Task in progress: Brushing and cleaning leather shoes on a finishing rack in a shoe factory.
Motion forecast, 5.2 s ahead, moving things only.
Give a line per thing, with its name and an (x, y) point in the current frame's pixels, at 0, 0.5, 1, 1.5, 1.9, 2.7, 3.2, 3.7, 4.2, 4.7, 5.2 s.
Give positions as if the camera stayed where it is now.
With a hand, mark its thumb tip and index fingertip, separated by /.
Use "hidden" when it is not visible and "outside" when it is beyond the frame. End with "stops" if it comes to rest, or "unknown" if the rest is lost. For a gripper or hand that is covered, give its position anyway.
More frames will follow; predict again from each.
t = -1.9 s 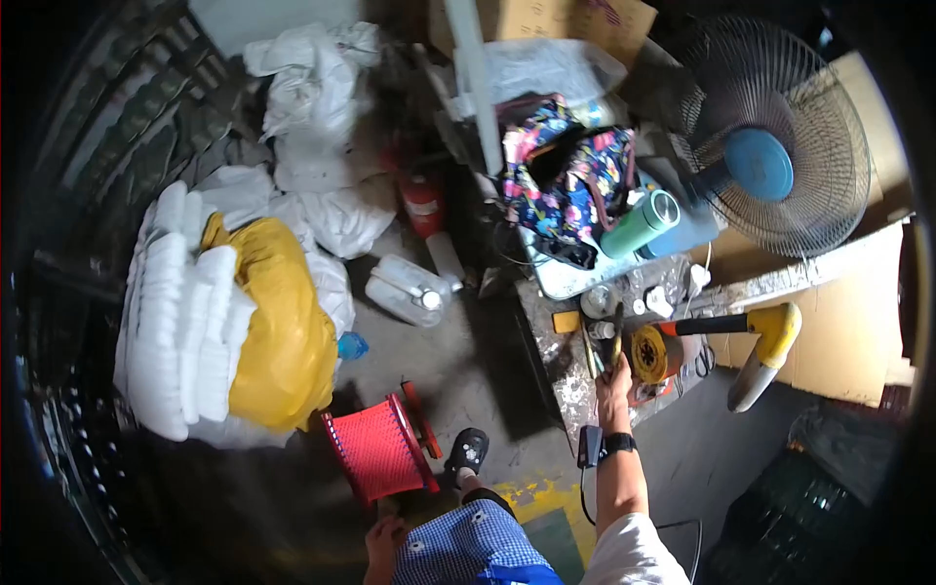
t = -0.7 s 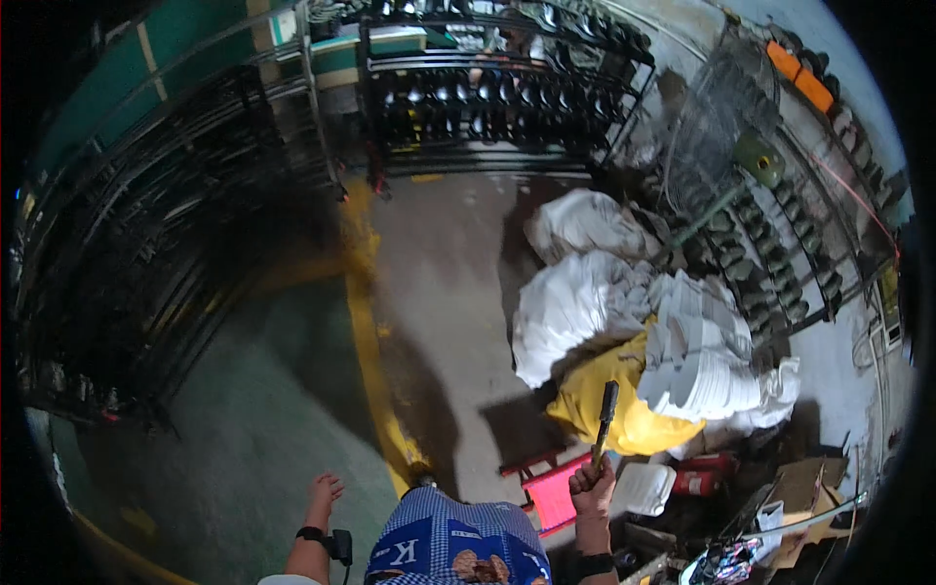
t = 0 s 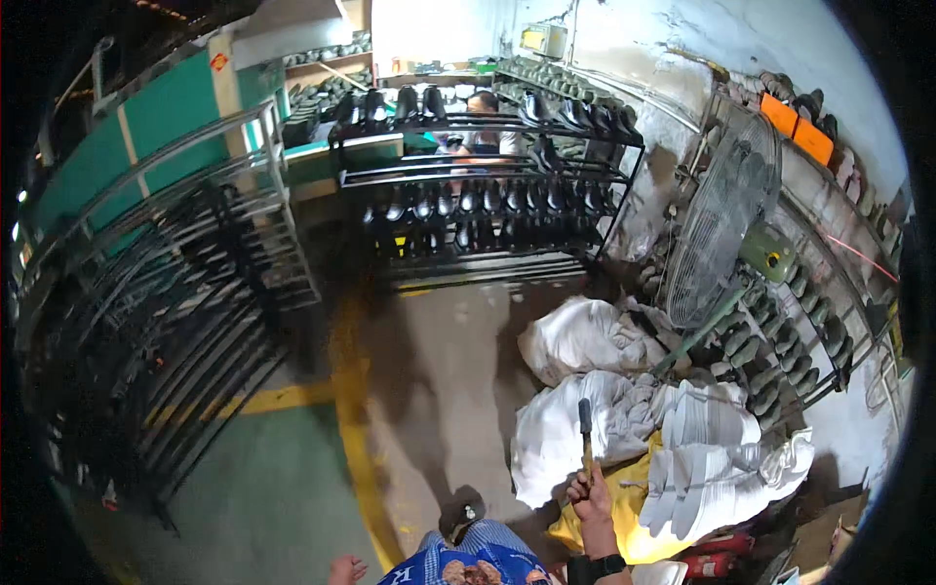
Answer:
wooden-handled brush with grey head: (586, 437) (574, 352) (528, 260) (485, 176) (456, 138) (401, 104) (398, 105) (401, 102) stops
left hand: (346, 553)/(351, 554) (365, 480)/(365, 480) (348, 424)/(350, 428) (353, 349)/(355, 355) (370, 304)/(371, 311) (347, 298)/(349, 304) stops
right hand: (600, 462)/(588, 468) (586, 371)/(576, 373) (539, 273)/(536, 276) (495, 182)/(494, 183) (468, 140)/(467, 140) (416, 106)/(415, 100) (412, 104)/(409, 99) (414, 102)/(412, 99) stops

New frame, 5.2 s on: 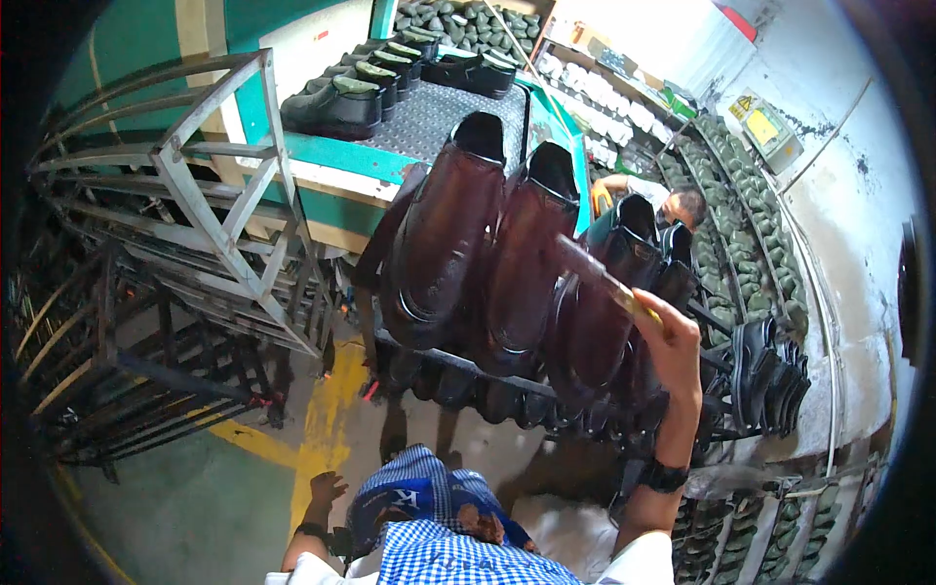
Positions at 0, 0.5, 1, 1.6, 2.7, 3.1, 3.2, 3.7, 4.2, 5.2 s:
wooden-handled brush with grey head: (605, 281) (590, 260) (592, 254) (593, 243) (602, 279) (586, 244) (587, 261) (615, 296) (598, 256) (604, 253)
left hand: (331, 472)/(333, 471) (328, 475)/(331, 474) (330, 487)/(332, 485) (332, 484)/(334, 482) (337, 494)/(333, 487) (344, 490)/(344, 486) (341, 491)/(338, 486) (352, 503)/(344, 493) (350, 498)/(345, 491) (344, 492)/(338, 484)
right hand: (638, 316)/(638, 292) (635, 298)/(632, 278) (633, 296)/(631, 273) (633, 283)/(631, 262) (644, 307)/(641, 288) (625, 287)/(624, 266) (628, 290)/(627, 270) (655, 316)/(651, 297) (638, 299)/(635, 281) (642, 291)/(639, 271)

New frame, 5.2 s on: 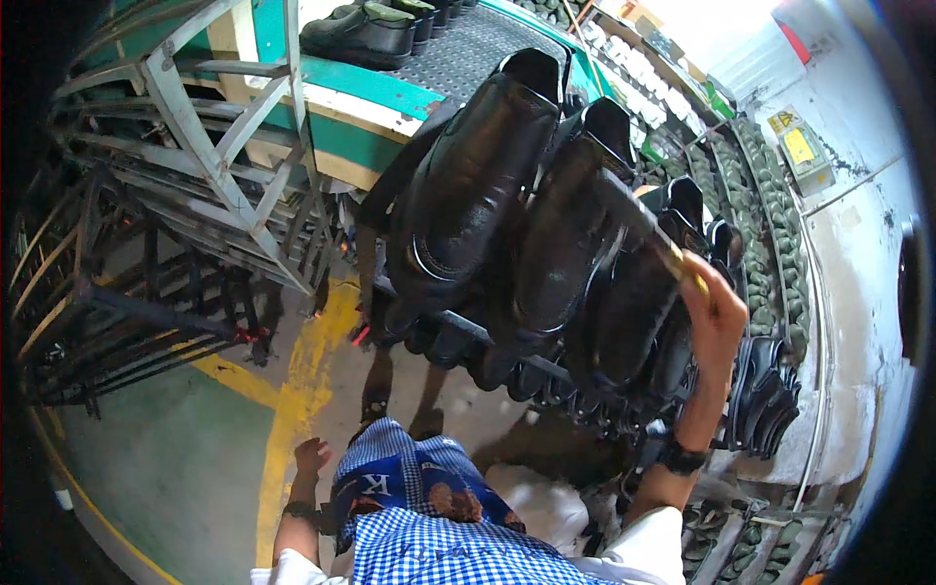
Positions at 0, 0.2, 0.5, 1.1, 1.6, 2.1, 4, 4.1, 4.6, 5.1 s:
wooden-handled brush with grey head: (651, 231) (647, 248) (653, 231) (604, 270) (538, 240) (546, 265) (594, 378) (568, 408) (498, 530) (524, 473)
left hand: (320, 442)/(315, 433) (322, 448)/(317, 440) (325, 450)/(319, 440) (321, 442)/(315, 433) (310, 432)/(312, 431) (308, 431)/(311, 429) (381, 114)/(414, 98) (578, 125)/(595, 110) (616, 160)/(584, 153) (589, 145)/(613, 162)
right hand: (684, 283)/(686, 260) (682, 288)/(683, 265) (686, 287)/(688, 263) (656, 316)/(656, 289) (594, 279)/(589, 255) (598, 297)/(593, 272) (631, 423)/(641, 398) (593, 455)/(604, 429) (493, 566)/(501, 553) (514, 524)/(531, 508)

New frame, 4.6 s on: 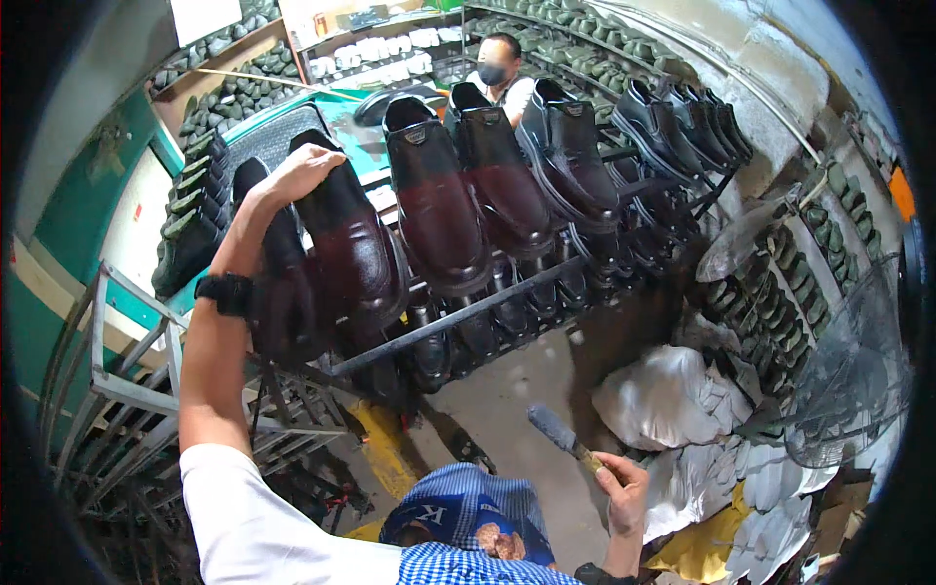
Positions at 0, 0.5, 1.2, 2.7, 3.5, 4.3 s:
wooden-handled brush with grey head: (570, 443) (507, 387) (412, 261) (375, 271) (483, 210) (440, 181)
left hand: (344, 157)/(327, 176) (318, 172)/(343, 160) (358, 169)/(371, 169) (346, 176)/(368, 166) (359, 128)/(356, 142) (401, 96)/(417, 139)
right hand: (598, 473)/(596, 457) (541, 429)/(543, 406) (442, 287)/(443, 266) (418, 285)/(414, 266) (513, 246)/(519, 224) (474, 210)/(472, 187)

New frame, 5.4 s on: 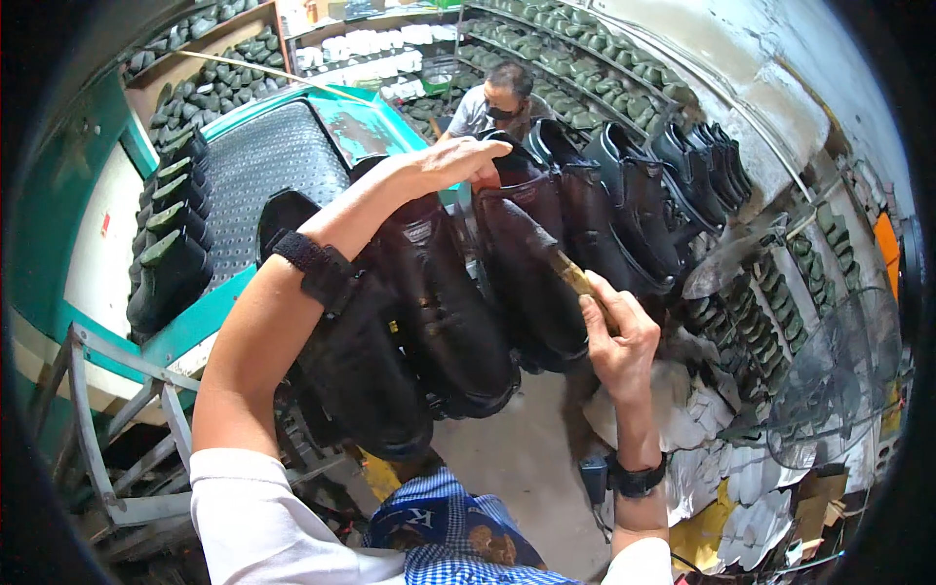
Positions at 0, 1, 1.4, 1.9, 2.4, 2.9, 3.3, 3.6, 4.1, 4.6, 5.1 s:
wooden-handled brush with grey head: (553, 254) (550, 257) (553, 264) (565, 283) (549, 292) (583, 453) (591, 522) (615, 556) (626, 541) (646, 478) (653, 472)
left hand: (512, 152)/(494, 191) (508, 151)/(491, 192) (503, 151)/(488, 189) (510, 155)/(495, 192) (505, 157)/(483, 188) (509, 164)/(469, 187) (673, 291)/(668, 285) (560, 485)/(558, 479) (502, 517)/(498, 513) (532, 397)/(532, 383) (622, 230)/(624, 207)
right hand: (591, 299)/(595, 275) (586, 304)/(592, 280) (586, 308)/(592, 285) (590, 320)/(596, 296) (580, 334)/(585, 311) (595, 481)/(592, 469) (596, 544)/(592, 535) (614, 577)/(611, 570) (625, 563)/(623, 556) (648, 499)/(643, 494) (660, 492)/(655, 492)

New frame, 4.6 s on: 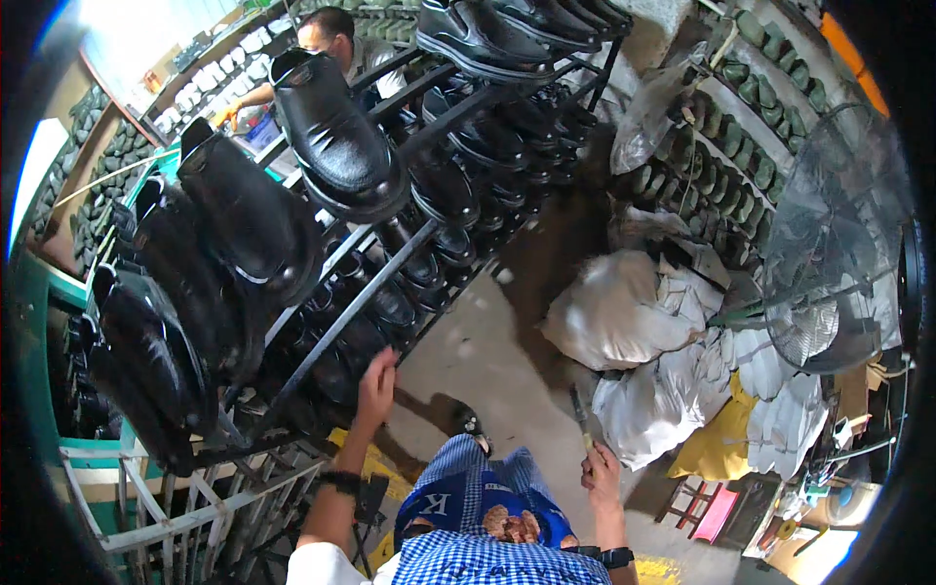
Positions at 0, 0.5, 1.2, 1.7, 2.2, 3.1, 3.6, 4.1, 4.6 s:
wooden-handled brush with grey head: (584, 426) (596, 414) (680, 341) (630, 345) (633, 335) (647, 328) (652, 323) (650, 326) (654, 379)
black leather slip-on shoe: hidden (430, 182) (530, 268) (592, 307) (588, 307) (593, 326) (598, 324) (598, 324) (613, 395)
left hand: (391, 370)/(388, 353) (411, 140)/(391, 115) (500, 235)/(496, 243) (576, 308)/(579, 309) (586, 315)/(589, 314) (589, 339)/(593, 338) (601, 342)/(601, 341) (591, 330)/(594, 335) (605, 354)/(598, 367)
right hand: (589, 454)/(587, 445) (609, 441)/(604, 439) (684, 371)/(679, 367) (669, 373)/(669, 349) (672, 363)/(671, 339) (673, 371)/(674, 348) (680, 371)/(680, 347) (683, 364)/(684, 340) (690, 390)/(684, 375)

